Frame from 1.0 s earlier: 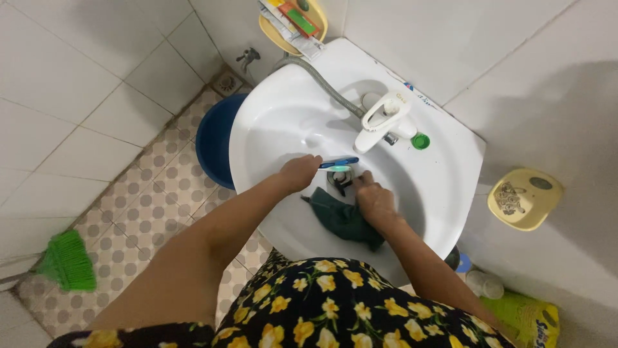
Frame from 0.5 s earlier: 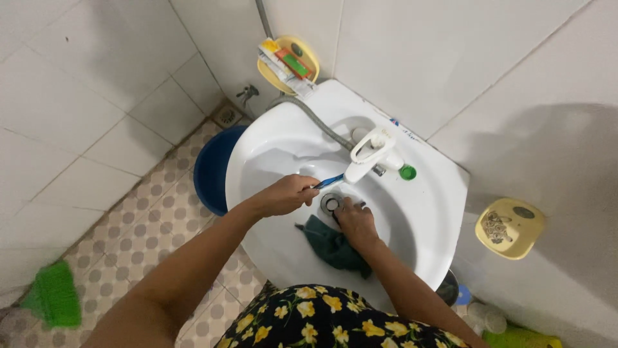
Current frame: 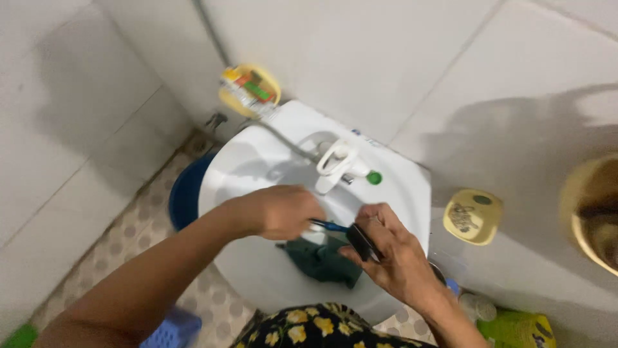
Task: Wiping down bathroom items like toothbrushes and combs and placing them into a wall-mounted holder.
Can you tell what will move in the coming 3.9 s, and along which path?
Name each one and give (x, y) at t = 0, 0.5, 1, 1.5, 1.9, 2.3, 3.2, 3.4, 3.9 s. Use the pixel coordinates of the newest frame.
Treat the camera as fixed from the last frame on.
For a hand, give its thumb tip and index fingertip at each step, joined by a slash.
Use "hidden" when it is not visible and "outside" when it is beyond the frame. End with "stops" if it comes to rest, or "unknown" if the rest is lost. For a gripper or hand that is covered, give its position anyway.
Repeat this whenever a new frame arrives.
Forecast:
bunch of blue and green toothbrushes: (324, 226) (536, 252) outside outside outside outside outside outside outside
black razor: (363, 243) outside outside outside outside outside outside outside outside
left hand: (302, 223)/(303, 226) outside/(608, 266) unknown
right hand: (344, 253)/(351, 229) (592, 308)/outside outside outside outside outside outside outside outside

